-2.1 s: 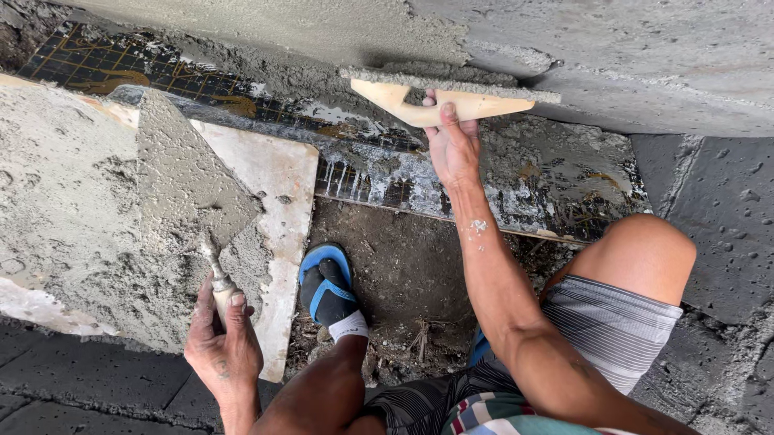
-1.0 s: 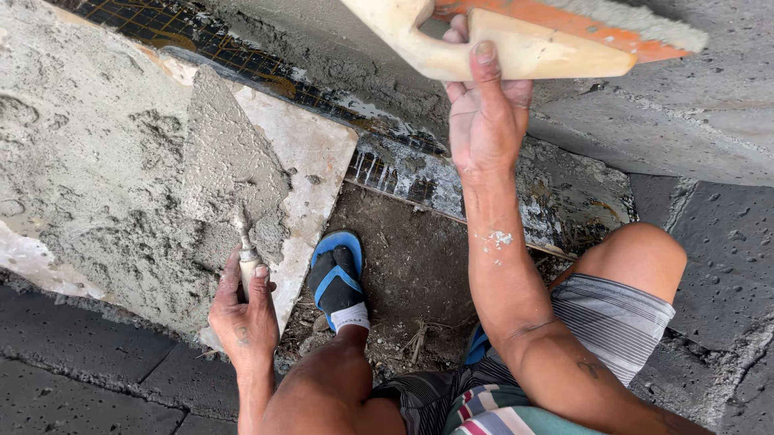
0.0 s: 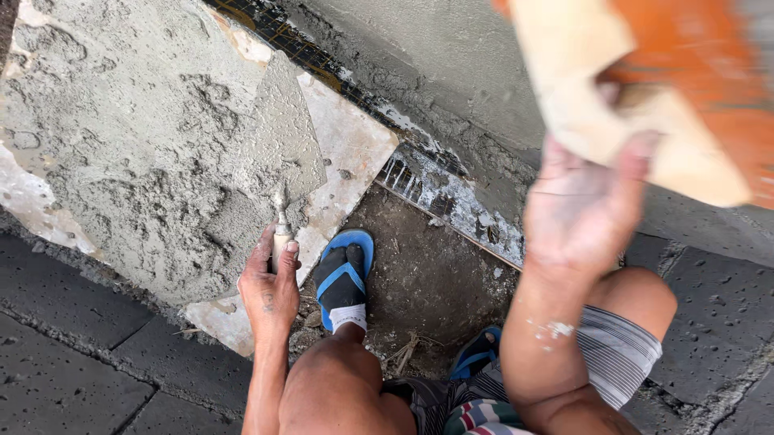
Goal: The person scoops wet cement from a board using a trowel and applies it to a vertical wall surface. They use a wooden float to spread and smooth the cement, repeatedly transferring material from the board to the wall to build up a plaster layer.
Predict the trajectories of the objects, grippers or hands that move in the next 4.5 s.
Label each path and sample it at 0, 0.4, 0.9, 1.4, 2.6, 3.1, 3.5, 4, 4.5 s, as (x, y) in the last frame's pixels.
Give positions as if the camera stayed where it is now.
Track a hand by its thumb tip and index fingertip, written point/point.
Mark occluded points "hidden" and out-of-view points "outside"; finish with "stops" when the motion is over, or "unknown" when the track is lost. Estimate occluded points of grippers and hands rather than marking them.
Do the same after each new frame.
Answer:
pointed metal trowel: (281, 163) (281, 170) (286, 175) (285, 248) (270, 153) (380, 181) (322, 134) (294, 140) (287, 140)
orange float with wooden handle: (647, 85) (481, 48) (619, 42) (511, 102) (396, 144) (451, 194) (564, 264) (673, 178) (698, 61)
left hand: (293, 245)/(274, 225) (292, 250)/(272, 232) (298, 252)/(279, 236) (286, 316)/(272, 301) (278, 223)/(258, 198) (348, 248)/(348, 215) (313, 229)/(298, 198) (295, 223)/(282, 203) (294, 222)/(281, 204)
right hand: (631, 153)/(639, 105) (462, 64)/(468, 41) (570, 38)/outside (575, 167)/(571, 103) (398, 153)/(376, 151) (439, 190)/(414, 173) (560, 215)/(540, 182) (620, 183)/(670, 202) (588, 75)/(667, 117)

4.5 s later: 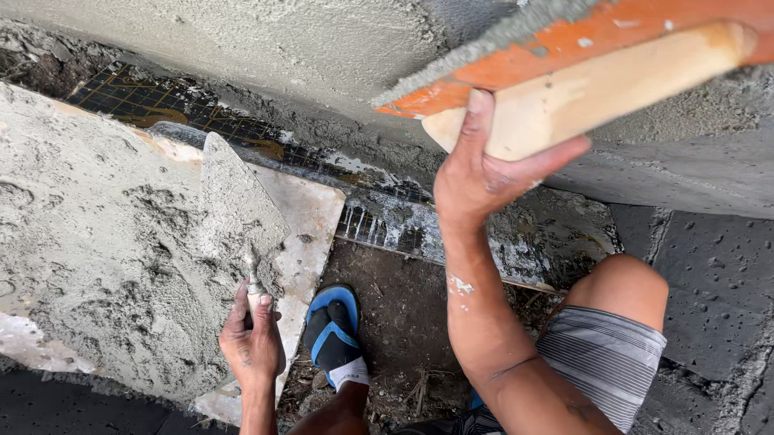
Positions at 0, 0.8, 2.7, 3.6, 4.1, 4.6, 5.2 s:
pointed metal trowel: (239, 220) (237, 215) (222, 238) (210, 229) (238, 330) (268, 291) (157, 254)
orange float with wooden handle: (580, 70) (265, 46) (54, 98) hidden hidden (366, 169) (324, 218)
left hand: (266, 298)/(250, 282) (267, 295)/(252, 278) (257, 307)/(243, 291) (249, 297)/(238, 283) (243, 407)/(237, 396) (248, 344)/(246, 334) (157, 303)/(143, 298)
right hand: (481, 107)/(573, 126) (231, 49)/(299, 17) (84, 76)/(143, 13) unknown

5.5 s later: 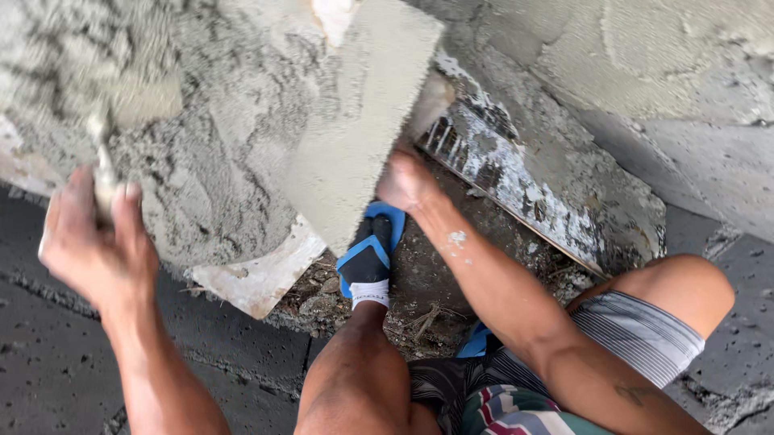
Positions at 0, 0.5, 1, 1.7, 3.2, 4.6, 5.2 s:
pointed metal trowel: (97, 73) (413, 141) (375, 88) (292, 101) (303, 71) (333, 102) (333, 83)
orange float with wooden handle: (360, 121) (447, 155) (578, 171) (563, 127) (548, 120) (751, 60) (525, 77)
left hand: (131, 193)/(103, 179) (341, 227)/(331, 199) (326, 205)/(310, 173) (288, 240)/(260, 217) (312, 219)/(291, 193) (331, 228)/(307, 201) (329, 215)/(307, 187)
right hand: (374, 150)/(341, 120) (464, 150)/(430, 131) (578, 184)/(565, 150) (551, 101)/(556, 97) (536, 104)/(538, 97) (723, 57)/(728, 35) (501, 63)/(510, 51)

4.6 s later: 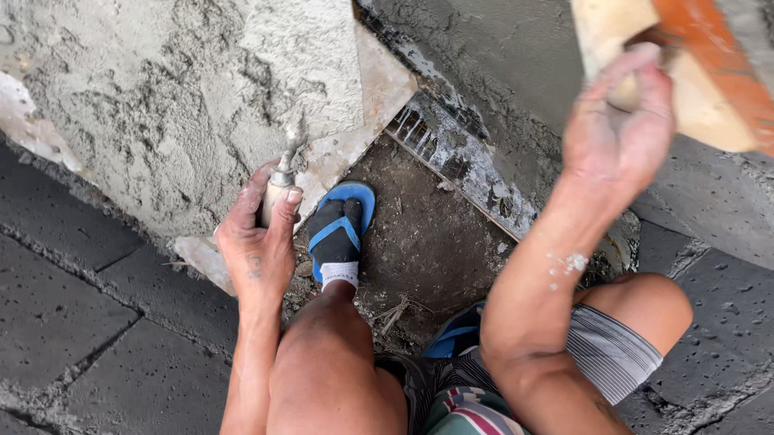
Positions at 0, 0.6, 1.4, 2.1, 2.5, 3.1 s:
pointed metal trowel: (302, 79) (305, 65) (308, 71) (289, 62) (296, 49) (311, 44)
orange float with wooden handle: (677, 66) (498, 85) (527, 29) (639, 50) (478, 33) (485, 21)
left hand: (294, 193)/(274, 167) (294, 182)/(277, 157) (291, 182)/(277, 156) (284, 173)/(267, 149) (282, 163)/(261, 138) (288, 157)/(270, 130)
right hand: (653, 62)/(658, 44) (475, 71)/(485, 62) (490, 8)/outside (605, 83)/(609, 55) (451, 25)/(465, 18) (453, 7)/outside

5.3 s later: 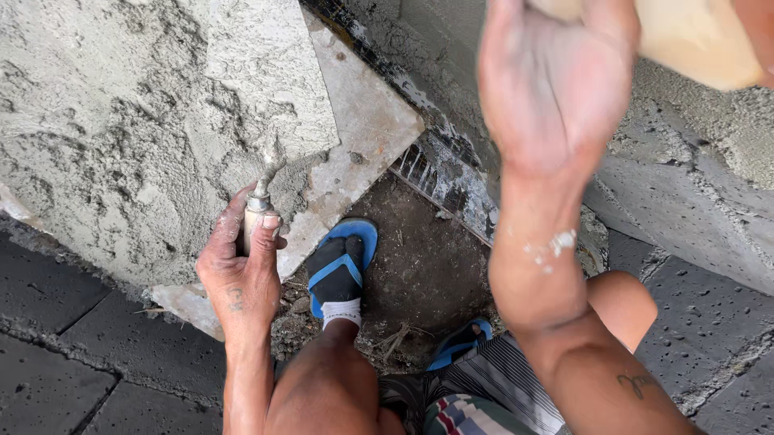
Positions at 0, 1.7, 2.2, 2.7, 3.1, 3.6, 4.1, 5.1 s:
pointed metal trowel: (272, 103) (265, 101) (273, 97) (276, 101) (279, 98) (285, 105) (304, 122) (203, 328)
orange float with wooden handle: hidden (453, 1) (553, 16) (729, 42) (529, 119) (538, 63) (720, 97) (500, 155)
left hand: (273, 215)/(253, 190) (270, 224)/(248, 198) (273, 218)/(254, 194) (279, 220)/(258, 196) (278, 220)/(259, 196) (279, 224)/(261, 201) (292, 223)/(276, 201) (221, 374)/(211, 376)

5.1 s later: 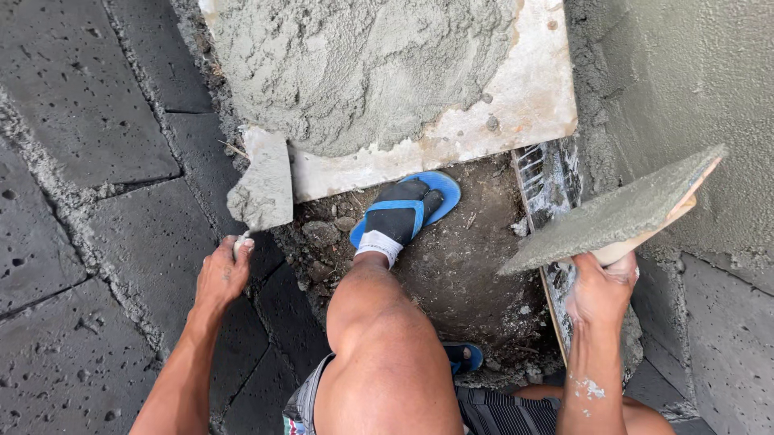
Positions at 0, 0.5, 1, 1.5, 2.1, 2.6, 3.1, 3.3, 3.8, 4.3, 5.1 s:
pointed metal trowel: (262, 193) (329, 118) (410, 105) (598, 221) (614, 264) (552, 93) (422, 38) (434, 39) (456, 48) (452, 50) (445, 48)
orange float with wooden handle: (617, 215) (621, 193) (512, 183) (582, 249) (577, 288) (608, 287) (619, 260) (621, 259) (645, 259) (672, 261) (607, 247)
left hand: (251, 238)/(240, 235) (313, 148)/(298, 142) (336, 176)/(323, 151) (500, 228)/(513, 197) (531, 260)/(572, 245) (453, 165)/(466, 132) (368, 170)/(347, 128) (374, 172)/(355, 131) (401, 175)/(380, 131) (393, 168)/(377, 130) (388, 155)/(380, 124)
right hand: (576, 249)/(596, 227) (573, 232)/(627, 195) (492, 201)/(494, 172) (553, 233)/(547, 209) (594, 300)/(586, 264) (626, 277)/(622, 260) (615, 238)/(620, 238) (625, 235)/(630, 237) (649, 240)/(659, 256) (658, 240)/(675, 262) (600, 225)/(599, 222)

